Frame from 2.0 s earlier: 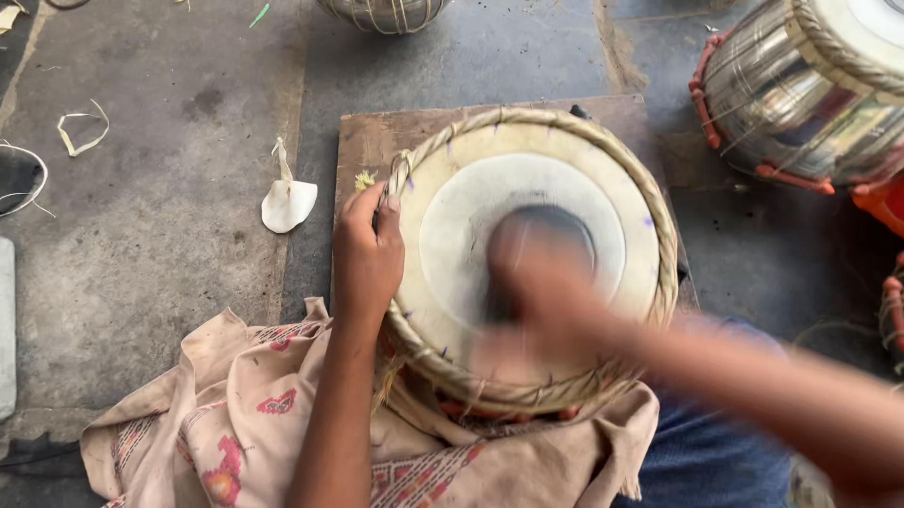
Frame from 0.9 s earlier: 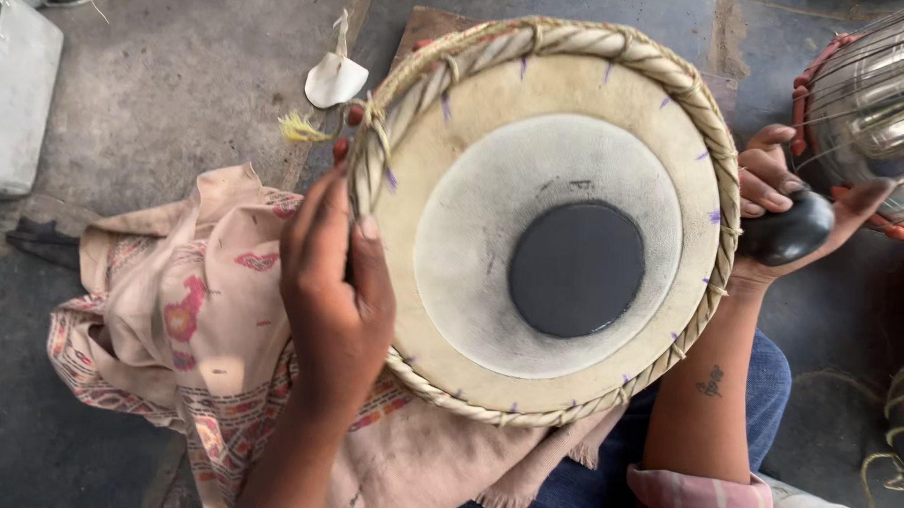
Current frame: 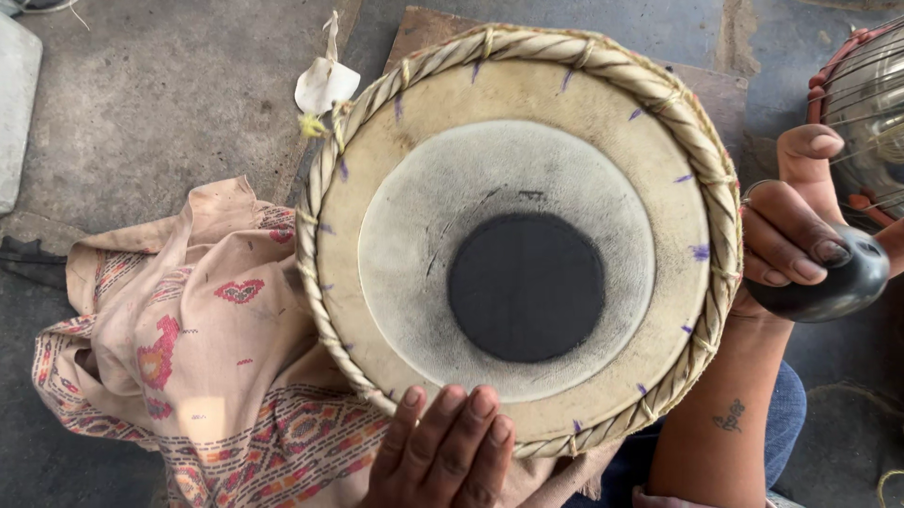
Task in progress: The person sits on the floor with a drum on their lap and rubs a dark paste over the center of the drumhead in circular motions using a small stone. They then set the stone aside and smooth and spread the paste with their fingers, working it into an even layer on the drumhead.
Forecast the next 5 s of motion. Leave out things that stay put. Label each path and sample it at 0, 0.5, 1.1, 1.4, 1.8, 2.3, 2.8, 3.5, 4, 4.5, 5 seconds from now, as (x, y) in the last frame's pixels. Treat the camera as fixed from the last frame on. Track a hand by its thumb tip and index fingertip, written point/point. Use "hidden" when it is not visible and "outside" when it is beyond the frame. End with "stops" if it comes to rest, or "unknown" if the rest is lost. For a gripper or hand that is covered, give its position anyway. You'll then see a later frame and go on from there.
tabla drum with cream head and black center: (517, 247) (517, 251) (522, 249) (522, 242) (519, 238) (518, 234) (522, 226) (524, 219) (525, 204) (521, 213) (515, 217)
smooth black polishing stone: (822, 277) (812, 283) (822, 295) (816, 288) (802, 278) (777, 274) (771, 267) (542, 269) hidden hidden hidden
left hand: (522, 449)/(516, 397) (537, 431)/(566, 367) (595, 362)/(541, 239) (652, 442)/(597, 292) (583, 349)/(508, 210) (562, 444)/(527, 333) (571, 453)/(521, 313) (583, 303)/(557, 219) (667, 302)/(658, 302) (626, 117)/(619, 110) (641, 225)/(640, 212)
right hand: outside/(815, 175) outside/(820, 191) outside/(855, 210) outside/(841, 211) outside/(821, 214) (889, 215)/(796, 209) (888, 221)/(789, 209) (607, 263)/(625, 237) (669, 205)/(695, 165) (678, 207)/(731, 162) (679, 212)/(760, 170)

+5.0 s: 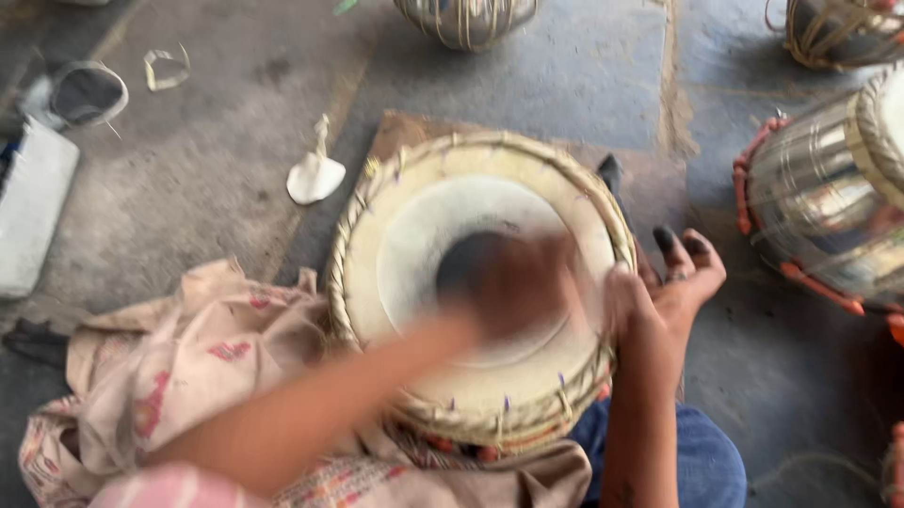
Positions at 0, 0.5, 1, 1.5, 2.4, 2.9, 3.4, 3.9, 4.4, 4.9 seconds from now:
left hand: (583, 292)/(580, 280) (541, 218)/(537, 202) (519, 316)/(520, 295) (510, 217)/(507, 188) (547, 316)/(554, 277) (527, 196)/(523, 152) (544, 285)/(551, 237) (509, 250)/(507, 196) (563, 339)/(562, 308) (544, 344)/(544, 305)
right hand: (627, 276)/(694, 237) (626, 272)/(699, 234) (626, 276)/(700, 240) (621, 273)/(689, 239) (620, 277)/(690, 234) (612, 269)/(680, 230) (609, 271)/(676, 234) (611, 274)/(678, 243) (609, 277)/(677, 253) (609, 282)/(674, 258)

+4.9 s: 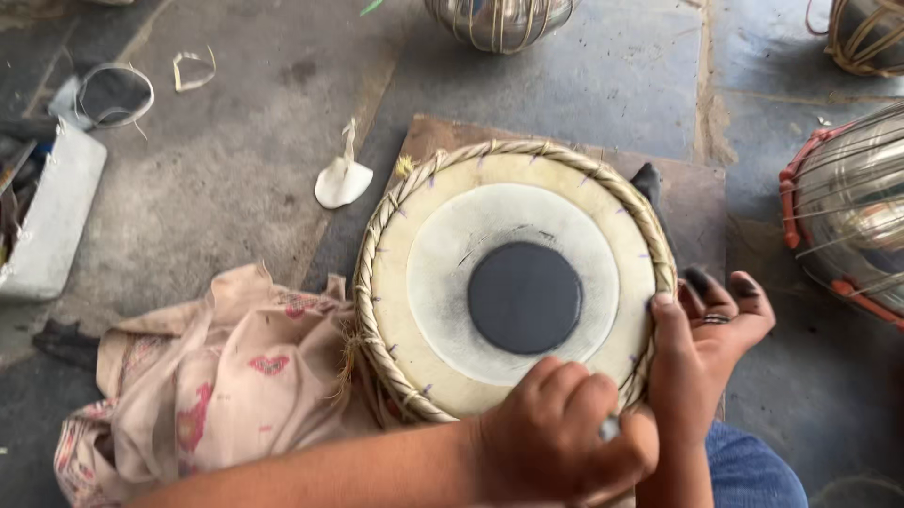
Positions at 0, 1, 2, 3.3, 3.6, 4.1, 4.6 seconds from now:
tabla drum with cream head and black center: (514, 288) (516, 297) (528, 312) stops
left hand: (595, 366)/(597, 326) (459, 222)/(388, 146) (425, 261)/(394, 214) (438, 267)/(397, 216) (440, 268)/(399, 214) (442, 260)/(402, 210) (442, 260)/(401, 207)
right hand: (664, 301)/(736, 277) (525, 350)/(553, 340) (516, 234)/(577, 222) (475, 335)/(521, 304) (454, 390)/(497, 351) (527, 233)/(576, 217) (476, 334)/(514, 301)

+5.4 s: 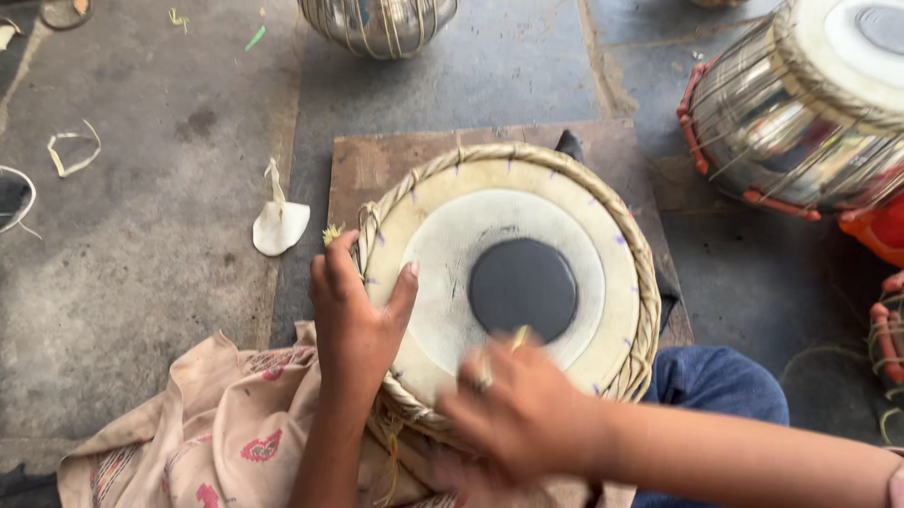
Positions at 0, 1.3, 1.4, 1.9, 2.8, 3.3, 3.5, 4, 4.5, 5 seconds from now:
tabla drum with cream head and black center: (506, 294) (507, 295) (506, 294) (508, 294) (485, 289) (487, 281) stops
left hand: (414, 271)/(352, 233) (408, 266)/(355, 227) (408, 266)/(356, 228) (408, 266)/(354, 228) (499, 229)/(486, 242) (527, 218)/(515, 221) (506, 165)/(494, 162) (552, 192)/(541, 179) (518, 167)/(505, 142) (538, 238)/(511, 227)
right hand: (454, 388)/(470, 341) (507, 239)/(539, 219) (484, 341)/(509, 309) (468, 294)/(496, 266) (593, 233)/(629, 190) (621, 238)/(645, 205) (614, 242)/(634, 206) (628, 247)/(641, 201) (632, 252)/(651, 204) (634, 254)/(661, 203)

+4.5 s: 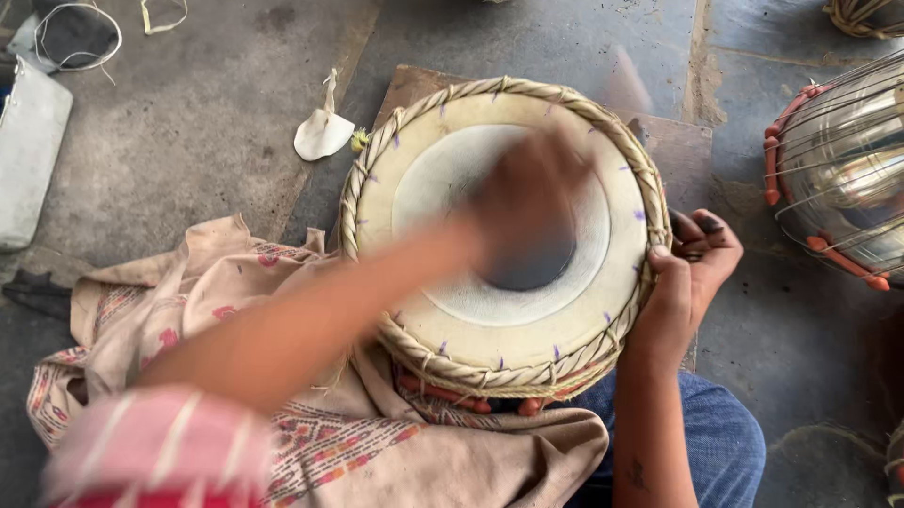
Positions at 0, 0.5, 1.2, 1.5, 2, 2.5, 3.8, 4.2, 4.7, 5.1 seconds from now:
tabla drum with cream head and black center: (503, 237) (506, 241) (505, 237) (505, 234) (499, 231) (501, 234) (516, 240) (519, 247) stops
smooth black polishing stone: hidden hidden hidden hidden hidden hidden (534, 343) (519, 198) hidden hidden
left hand: (570, 135)/(564, 103) (565, 214)/(541, 193) (506, 150)/(488, 132) (515, 151)/(498, 133) (522, 130)/(511, 109) (519, 116)/(511, 93) (432, 202)/(436, 127) (417, 173)/(415, 118) (420, 183)/(405, 126) (430, 185)/(403, 124)
right hand: (660, 258)/(700, 213) (662, 261)/(711, 216) (654, 251)/(701, 212) (656, 249)/(714, 213) (651, 245)/(716, 210) (651, 243)/(718, 214) (533, 354)/(529, 315) (497, 207)/(532, 195) (434, 330)/(468, 296) (455, 264)/(500, 233)

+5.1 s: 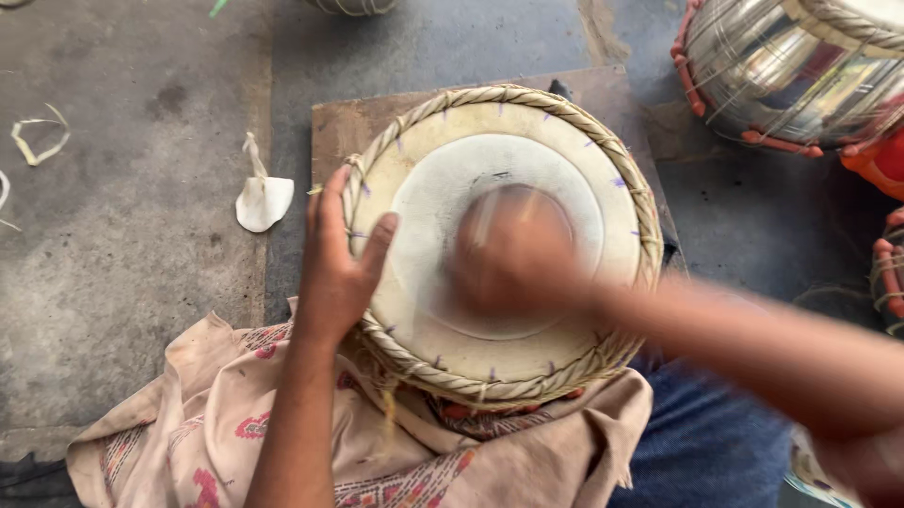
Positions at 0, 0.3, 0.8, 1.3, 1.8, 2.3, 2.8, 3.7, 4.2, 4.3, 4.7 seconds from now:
tabla drum with cream head and black center: (500, 246) (504, 240) (488, 234) (463, 242) (459, 249) (450, 248) (436, 251) (426, 249) (420, 252) (422, 252) (419, 266)
black sheet holding dark paste: (670, 243) (670, 243) (670, 243) (670, 243) (626, 192) (612, 202) (630, 198) stops
left hand: (392, 220)/(340, 170) (376, 215)/(343, 175) (362, 214)/(336, 175) (570, 280)/(512, 177) (578, 430)/(497, 302) (570, 429)/(487, 326) (554, 403)/(484, 332) (532, 398)/(480, 337) (529, 402)/(478, 342) (532, 408)/(481, 347) (694, 460)/(727, 448)
right hand: (447, 286)/(477, 240) (446, 333)/(474, 276) (498, 477)/(502, 455) (517, 479)/(514, 419) (622, 222)/(622, 202) (616, 219)/(616, 208) (667, 223)/(665, 189) outside (891, 453)/(869, 416) (869, 368)/(858, 324) (619, 255)/(611, 207)

